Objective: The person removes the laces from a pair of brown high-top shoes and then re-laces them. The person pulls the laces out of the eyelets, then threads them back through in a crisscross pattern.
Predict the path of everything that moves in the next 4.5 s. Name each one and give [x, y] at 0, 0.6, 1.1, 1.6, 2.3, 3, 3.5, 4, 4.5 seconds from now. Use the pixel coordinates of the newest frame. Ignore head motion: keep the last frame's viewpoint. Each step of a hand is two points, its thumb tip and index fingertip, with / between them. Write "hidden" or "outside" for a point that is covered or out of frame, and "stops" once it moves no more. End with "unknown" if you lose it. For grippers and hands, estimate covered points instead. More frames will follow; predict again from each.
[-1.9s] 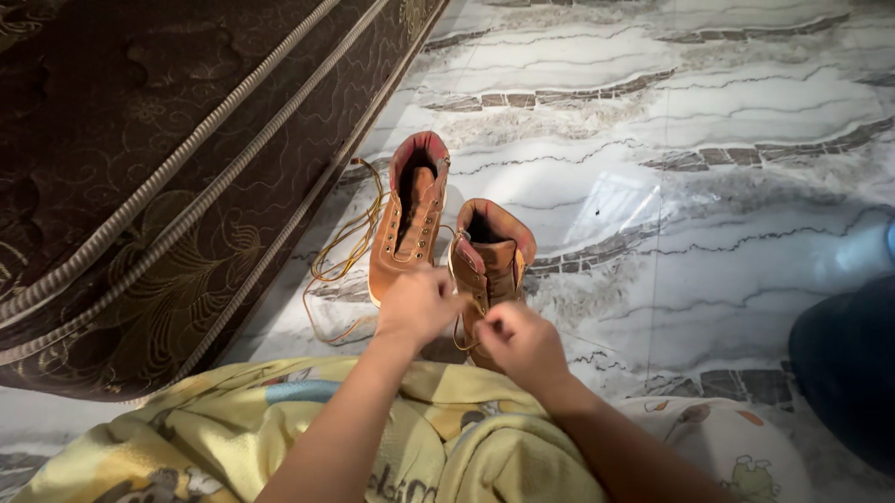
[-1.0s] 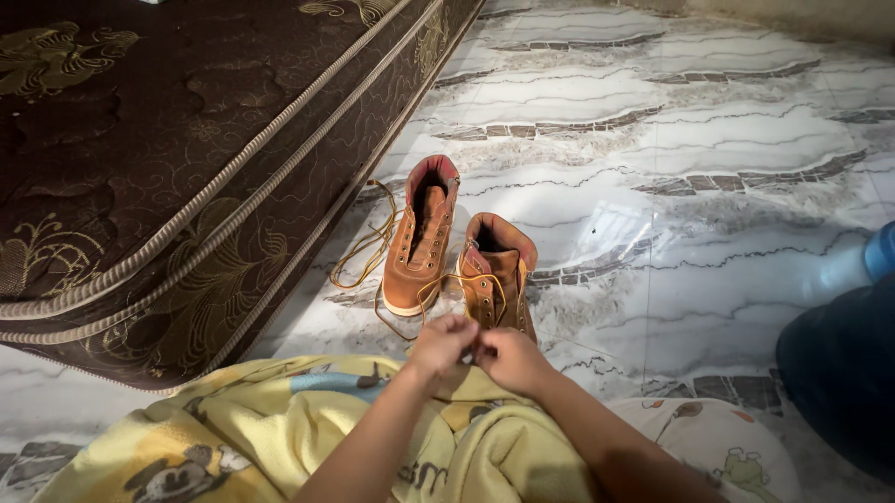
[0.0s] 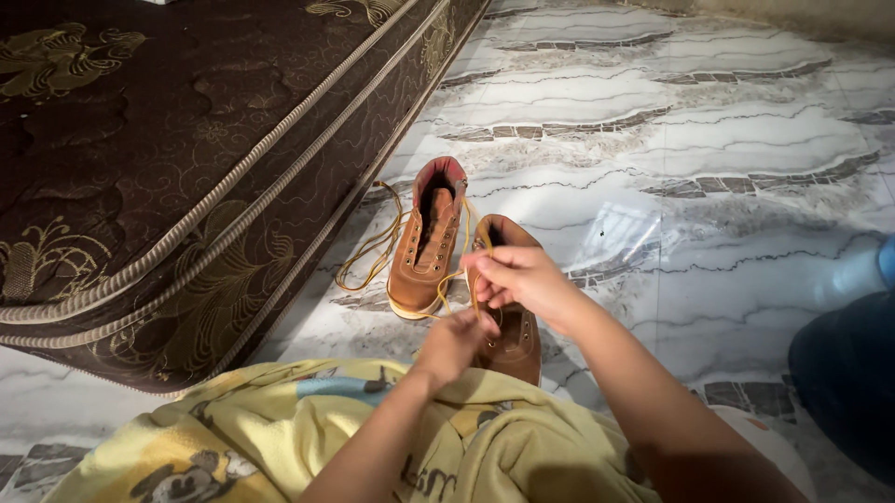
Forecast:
brown high-top shoe: [508, 310] [508, 310] [508, 310] [504, 288] [508, 285] [508, 285] [508, 285] [508, 285] [519, 262]
yellow-brown shoelace: [466, 258] [494, 234] [469, 246] [467, 219] [480, 196] [573, 61] [532, 242] [579, 269] [575, 246]
left hand: [489, 321]/[494, 327] [450, 163]/[457, 148] [474, 310]/[483, 321] [480, 251]/[496, 266] [421, 299]/[422, 308] [616, 147]/[574, 91] [619, 171]/[611, 174] [537, 295]/[467, 254] [537, 293]/[492, 231]
right hand: [479, 263]/[465, 265] [487, 256]/[488, 282] [518, 287]/[511, 257] [484, 355]/[482, 337] [539, 123]/[536, 121] outside [632, 184]/[598, 263] [572, 293]/[573, 295] [561, 277]/[568, 268]

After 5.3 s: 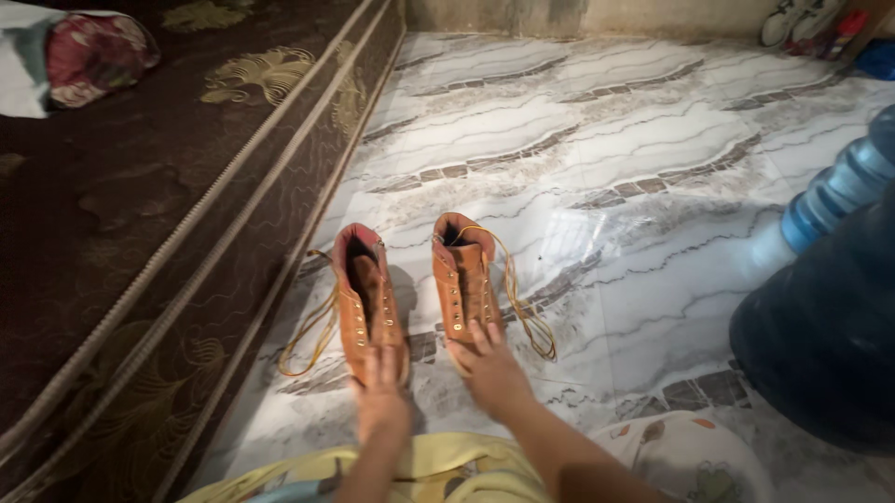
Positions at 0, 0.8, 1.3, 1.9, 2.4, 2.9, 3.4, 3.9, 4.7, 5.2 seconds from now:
brown high-top shoe: [369, 305] [407, 294] [407, 292] [409, 305] stops
yellow-brown shoelace: [310, 331] [310, 331] [310, 331] [310, 331] [310, 331] [310, 331] [310, 331] [337, 300] [421, 276] [437, 260]
left hand: [401, 392]/[396, 353] [440, 353]/[384, 300] [440, 352]/[402, 311] [398, 377]/[375, 338] [377, 371]/[344, 312] [356, 379]/[309, 335] [362, 376]/[315, 333] [349, 343]/[347, 341] [331, 325]/[332, 331] [431, 252]/[459, 255]
right hand: [464, 380]/[448, 346] [460, 365]/[491, 290] [448, 343]/[466, 293] [502, 354]/[521, 323] [510, 341]/[537, 282] [491, 350]/[481, 294] [479, 354]/[471, 304] [408, 355]/[402, 324] [510, 223]/[525, 238] [450, 171]/[440, 179]

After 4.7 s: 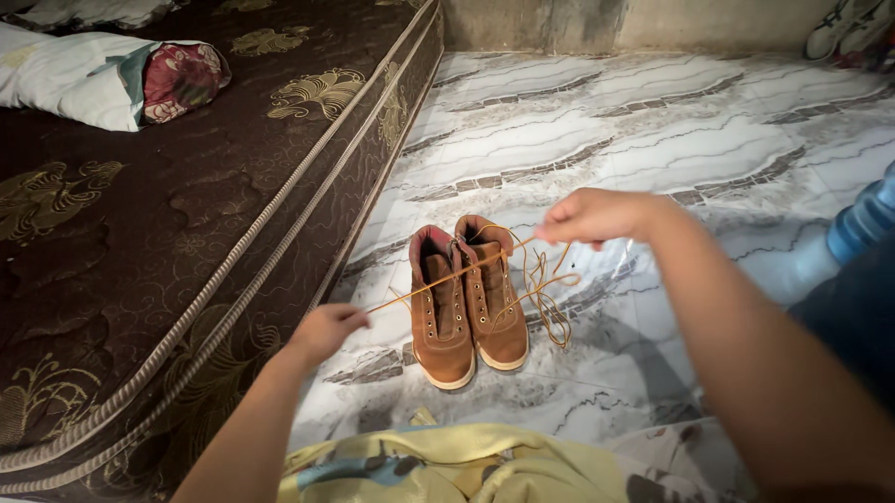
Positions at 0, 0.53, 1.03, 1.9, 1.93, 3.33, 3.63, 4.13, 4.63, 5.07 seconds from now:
brown high-top shoe: [441, 307] [441, 307] [441, 307] [441, 307] [441, 307] [432, 310] [427, 311] [441, 329] [433, 325] [428, 316]
yellow-brown shoelace: [454, 274] [474, 255] [516, 262] [463, 323] [466, 322] [463, 302] [469, 290] [511, 276] [403, 200] [380, 287]
left hand: [367, 321]/[367, 327] [465, 251]/[491, 255] [419, 328]/[432, 348] [413, 303]/[424, 303] [415, 310]/[425, 309] [397, 297]/[424, 277] [406, 296]/[414, 290] [464, 361]/[453, 357] [302, 205]/[298, 218] [426, 295]/[419, 298]
right hand: [539, 226]/[553, 241] [485, 175]/[476, 183] [619, 163]/[606, 156] [483, 323]/[475, 322] [485, 320]/[478, 321] [450, 246]/[441, 248] [468, 129]/[453, 138] [482, 134]/[464, 143] [606, 81]/[600, 105] [474, 295]/[463, 295]

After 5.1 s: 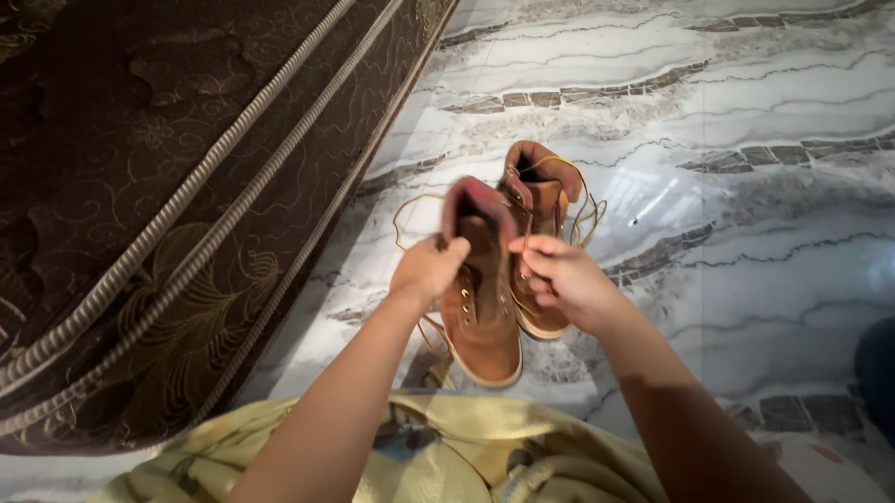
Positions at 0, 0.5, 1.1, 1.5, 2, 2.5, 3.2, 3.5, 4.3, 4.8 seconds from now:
brown high-top shoe: [480, 284] [496, 275] [496, 275] [496, 275] [496, 275] [496, 275] [501, 266] stops
yellow-brown shoelace: [406, 224] [410, 227] [498, 61] [423, 292] [406, 264] [412, 273] [409, 260] stops
left hand: [464, 243]/[450, 241] [442, 312]/[440, 306] [513, 157]/[485, 74] [427, 337]/[441, 293] [456, 322]/[462, 326] [464, 324]/[464, 310] [498, 317]/[499, 307] [497, 317]/[499, 309] [504, 329]/[500, 314] [505, 331]/[500, 318]
right hand: [527, 253]/[512, 250] [512, 325]/[509, 322] outside [455, 318]/[448, 318] [464, 339]/[459, 339] [530, 315]/[530, 306] [525, 317]/[532, 318] [523, 320]/[528, 320] [523, 320]/[522, 331] [523, 320]/[520, 326]

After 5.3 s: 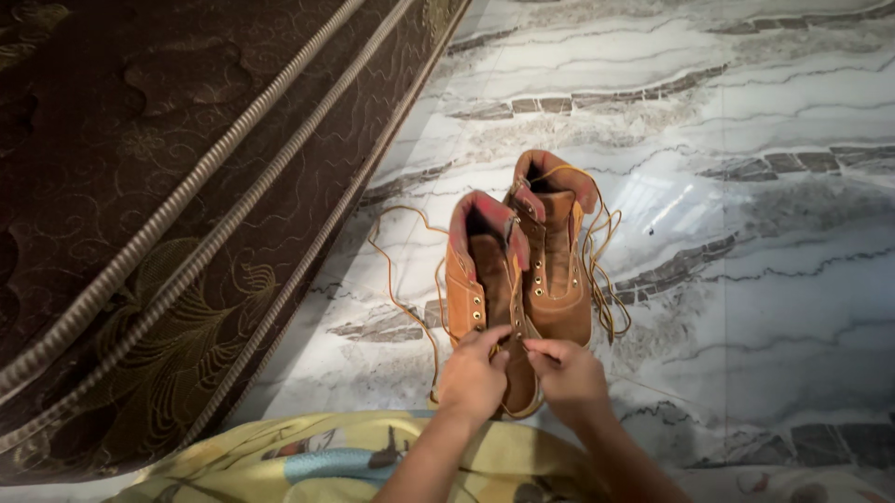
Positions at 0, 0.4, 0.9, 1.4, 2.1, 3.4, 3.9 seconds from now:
brown high-top shoe: [487, 295] [491, 302] [492, 306] [485, 305] [475, 341] [471, 319] [472, 313]
yellow-brown shoelace: [407, 286] [406, 283] [403, 284] [397, 285] [463, 369] [480, 281] [416, 239]
left hand: [504, 353]/[507, 331] [483, 352]/[502, 344] [494, 334]/[508, 333] [486, 330]/[491, 327] [470, 294]/[470, 290] [475, 398]/[405, 343] [494, 349]/[477, 307]
right hand: [530, 350]/[530, 342] [523, 352]/[531, 334] [526, 353]/[531, 338] [508, 359]/[511, 326] [489, 306]/[493, 307] [494, 111]/[481, 143] [435, 105]/[402, 133]

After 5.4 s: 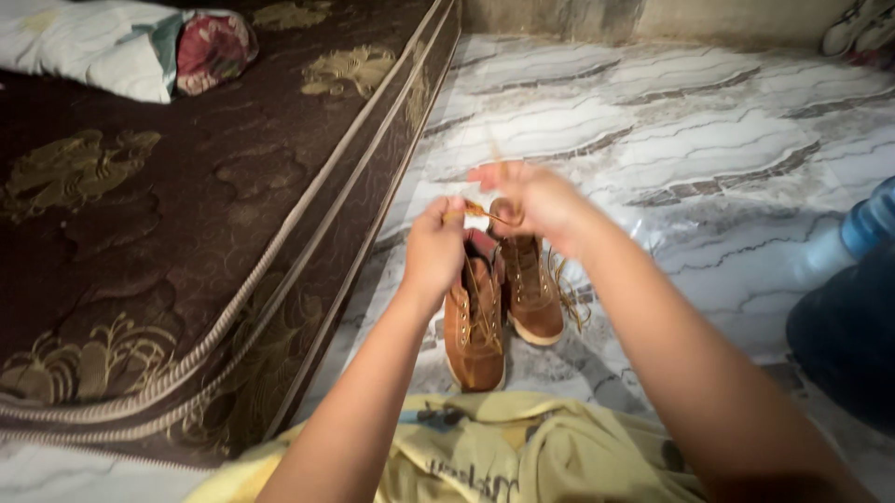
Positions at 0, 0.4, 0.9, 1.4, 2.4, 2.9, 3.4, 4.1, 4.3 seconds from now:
brown high-top shoe: [474, 313] [474, 313] [474, 313] [474, 313] [495, 298] stops
yellow-brown shoelace: [482, 217] [490, 252] [503, 205] [455, 224] [513, 268] [501, 285] [497, 290] stops
left hand: [462, 203]/[479, 211] [480, 226]/[452, 196] [489, 249]/[480, 224] [477, 241]/[492, 247] [513, 376]/[506, 337] [501, 361]/[496, 346] [490, 324]/[471, 339] [470, 308]/[483, 317] [457, 307]/[476, 310]
right hand: [491, 179]/[472, 178] [506, 206]/[495, 200] [546, 109]/[538, 119] [495, 162]/[479, 169] [536, 230]/[529, 247] [532, 239]/[520, 242] [516, 318]/[534, 332] [529, 323]/[530, 319] [504, 340]/[507, 344]

